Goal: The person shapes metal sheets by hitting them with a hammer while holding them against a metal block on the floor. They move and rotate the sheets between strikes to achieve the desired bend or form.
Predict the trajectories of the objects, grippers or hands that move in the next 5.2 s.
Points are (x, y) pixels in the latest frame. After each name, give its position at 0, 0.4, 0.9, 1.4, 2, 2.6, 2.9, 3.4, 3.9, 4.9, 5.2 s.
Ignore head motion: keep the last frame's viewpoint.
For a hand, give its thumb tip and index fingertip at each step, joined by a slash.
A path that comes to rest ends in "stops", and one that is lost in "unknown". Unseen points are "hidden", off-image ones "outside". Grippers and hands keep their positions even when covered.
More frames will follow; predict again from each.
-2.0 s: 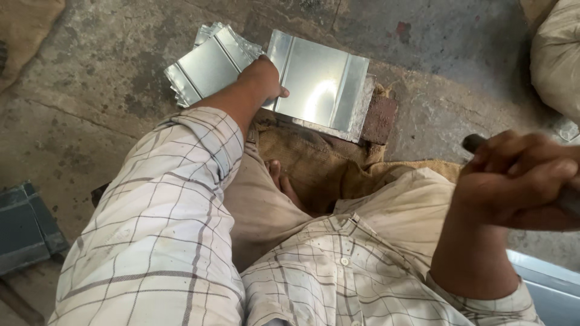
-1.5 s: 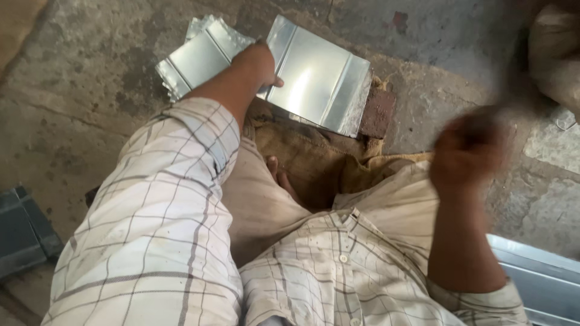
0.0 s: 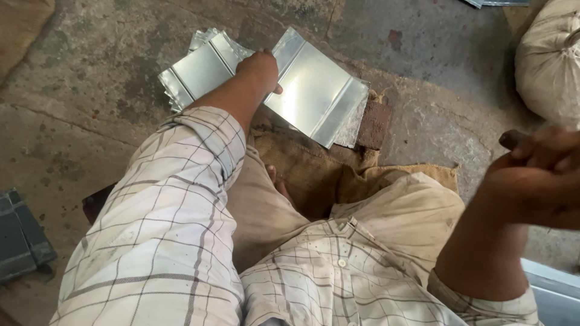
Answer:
shiny grooved metal sheet: (311, 88) (310, 87) (306, 91) (303, 92) (298, 91) (298, 92) (298, 92) (297, 91) (296, 95) (297, 76) (298, 75)
dark metal hammer: (544, 156) (385, 95) (376, 119) (543, 167) (547, 158) (544, 127) (397, 109) (462, 115) (449, 105) (575, 179) (374, 109)
left hand: (280, 93)/(262, 52) (279, 92)/(262, 49) (274, 94)/(262, 55) (272, 92)/(261, 52) (266, 90)/(259, 51) (265, 90)/(258, 52) (266, 89)/(259, 50) (265, 89)/(260, 46) (265, 93)/(255, 46) (270, 72)/(257, 34) (271, 71)/(259, 33)
right hand: (561, 138)/(553, 134) (386, 153)/(387, 155) (373, 154)/(375, 148) (509, 164)/(494, 152) (534, 146)/(521, 154) (477, 120)/(485, 129) (387, 138)/(390, 137) (399, 135)/(402, 129) (405, 138)/(412, 133) (512, 146)/(520, 154) (378, 150)/(383, 143)

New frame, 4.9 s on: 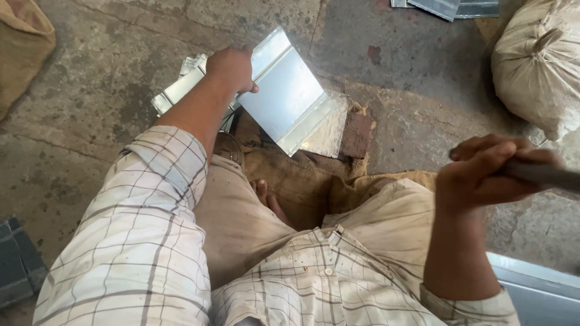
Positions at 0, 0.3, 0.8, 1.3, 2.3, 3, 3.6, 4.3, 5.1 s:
shiny grooved metal sheet: (283, 93) (284, 92) (287, 91) (294, 90) (299, 88) (298, 85) (290, 83) (295, 104) (298, 115)
dark metal hammer: (548, 176) (359, 121) (365, 128) (396, 138) (443, 127) (347, 147) (354, 141) (359, 143) (361, 142)
left hand: (256, 92)/(242, 57) (257, 90)/(244, 56) (263, 89)/(250, 57) (268, 89)/(255, 60) (272, 87)/(259, 63) (274, 85)/(259, 62) (266, 76)/(253, 58) (246, 88)/(265, 77) (253, 116)/(273, 107)
right hand: (486, 148)/(495, 155) (365, 160)/(371, 152) (370, 167)/(375, 159) (376, 164)/(382, 161) (397, 159)/(405, 158) (364, 181)/(370, 172) (358, 179)/(363, 170) (352, 172)/(354, 172) (349, 170)/(349, 168)

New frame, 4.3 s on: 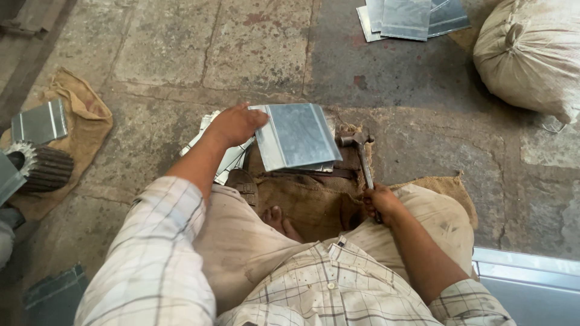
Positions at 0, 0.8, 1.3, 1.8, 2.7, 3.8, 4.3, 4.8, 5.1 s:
shiny grooved metal sheet: (296, 136) (302, 144) (303, 147) (308, 146) (289, 136) (291, 137) (293, 137) (296, 140) (299, 143)
dark metal hammer: (363, 161) (364, 160) (366, 162) (371, 160) (357, 148) (506, 158) (466, 100) (418, 95) (463, 170)
left hand: (253, 129)/(267, 118) (262, 151)/(279, 141) (260, 159)/(282, 148) (275, 148)/(272, 151) (271, 131)/(249, 145) (273, 131)/(250, 143) (274, 132)/(250, 142) (277, 133)/(250, 138) (281, 135)/(248, 135)
right hand: (363, 189)/(364, 189) (359, 187)/(359, 186) (360, 187)/(361, 187) (364, 179)/(366, 182) (364, 172)/(364, 167) (436, 176)/(424, 161) (429, 149)/(412, 155) (418, 144)/(410, 148) (408, 189)/(399, 177)

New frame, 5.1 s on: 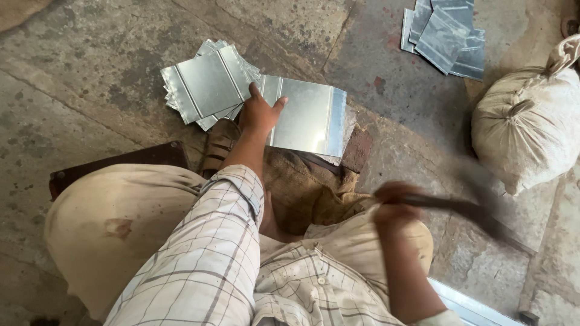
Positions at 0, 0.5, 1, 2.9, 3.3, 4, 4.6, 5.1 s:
dark metal hammer: (462, 208) (517, 218) (480, 148) (472, 161) (350, 155) (346, 157) (503, 226) (514, 175)
left hand: (286, 99)/(248, 84) (286, 101)/(249, 85) (286, 102)/(252, 85) (284, 100)/(251, 82) (288, 103)/(256, 83) (287, 106)/(257, 85) (292, 104)/(256, 93) (291, 106)/(253, 91)
right hand: (405, 206)/(396, 192) (476, 223)/(447, 198) (455, 184)/(440, 183) (433, 204)/(425, 194) (356, 184)/(355, 191) (350, 185)/(351, 193) (478, 219)/(453, 185) (505, 189)/(472, 167)

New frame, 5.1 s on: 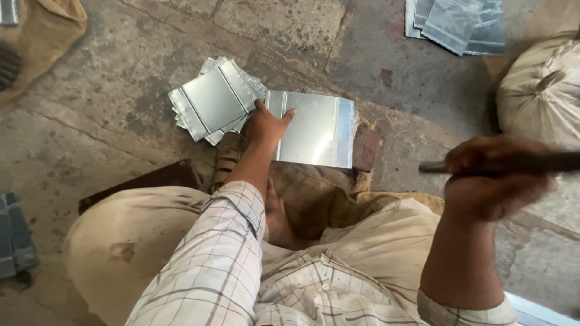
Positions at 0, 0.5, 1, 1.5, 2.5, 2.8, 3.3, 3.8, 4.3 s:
shiny grooved metal sheet: (309, 129) (302, 129) (301, 129) (300, 130) (301, 134) stops
dark metal hammer: (535, 164) (393, 104) (354, 126) (345, 140) (526, 141) (349, 126) (389, 141) (453, 140) (393, 109)
left hand: (295, 112)/(257, 102) (288, 110)/(252, 96) (287, 112)/(252, 98) (288, 114)/(250, 98) (288, 120)/(251, 102) (289, 119)/(251, 99) (289, 123)/(249, 103) stops
right hand: (525, 180)/(486, 159) (397, 130)/(388, 146) (359, 142)/(360, 158) (351, 144)/(345, 148) (482, 162)/(454, 142) (348, 139)/(354, 147) (375, 135)/(364, 136) (428, 140)/(403, 136) (387, 125)/(372, 128)

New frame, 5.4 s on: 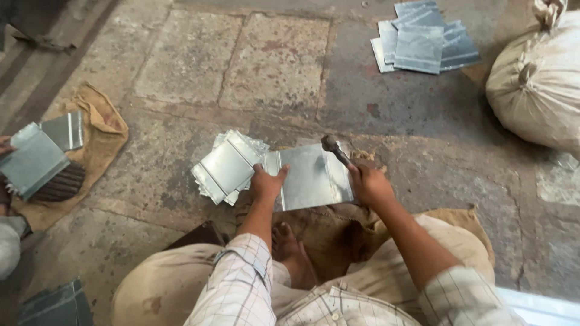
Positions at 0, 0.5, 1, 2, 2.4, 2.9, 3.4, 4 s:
shiny grooved metal sheet: (306, 177) (306, 185) (307, 188) (295, 164) (289, 149) (307, 162) (311, 172) (310, 172)
dark metal hammer: (341, 156) (368, 133) (353, 142) (372, 182) (374, 190) (374, 190) (393, 149) (359, 152)
left hand: (290, 166)/(259, 164) (292, 170)/(262, 164) (292, 171)/(264, 167) (269, 152)/(254, 162) (260, 133)/(250, 133) (268, 172)/(279, 158) (284, 198)/(289, 186) (283, 201)/(290, 193)
right hand: (350, 167)/(355, 174) (377, 150)/(375, 169) (356, 157)/(358, 165) (374, 181)/(368, 199) (371, 184)/(364, 200) (363, 187)/(364, 200) (390, 178)/(401, 163) (365, 172)/(367, 161)

